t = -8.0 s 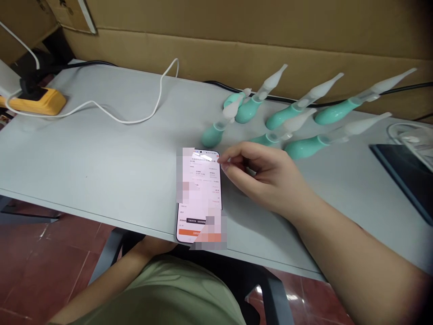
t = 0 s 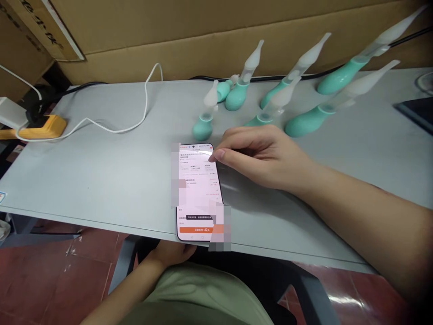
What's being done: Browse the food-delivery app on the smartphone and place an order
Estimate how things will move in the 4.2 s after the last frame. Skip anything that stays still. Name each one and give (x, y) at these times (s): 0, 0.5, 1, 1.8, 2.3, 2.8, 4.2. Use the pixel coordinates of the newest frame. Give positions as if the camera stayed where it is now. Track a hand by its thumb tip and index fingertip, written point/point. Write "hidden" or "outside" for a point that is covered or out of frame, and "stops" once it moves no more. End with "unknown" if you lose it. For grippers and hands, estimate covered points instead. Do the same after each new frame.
right hand: (214, 153)/(215, 166) (208, 164)/(204, 172) (212, 168)/(208, 178) (209, 167)/(206, 174) (212, 168)/(215, 179) (216, 157)/(215, 168) (211, 154)/(215, 165)

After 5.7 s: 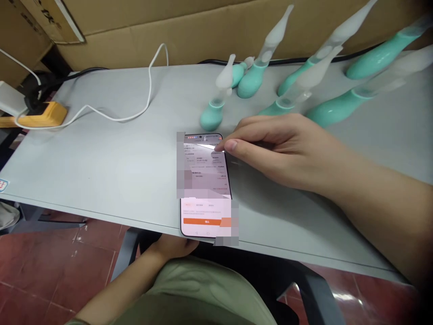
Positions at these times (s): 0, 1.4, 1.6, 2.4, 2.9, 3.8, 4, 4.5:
right hand: (222, 144)/(222, 158) (237, 184)/(215, 207) (237, 184)/(214, 208) (237, 184)/(220, 209) (234, 185)/(216, 208) (234, 185)/(214, 203) (238, 179)/(224, 205) (242, 159)/(225, 176)

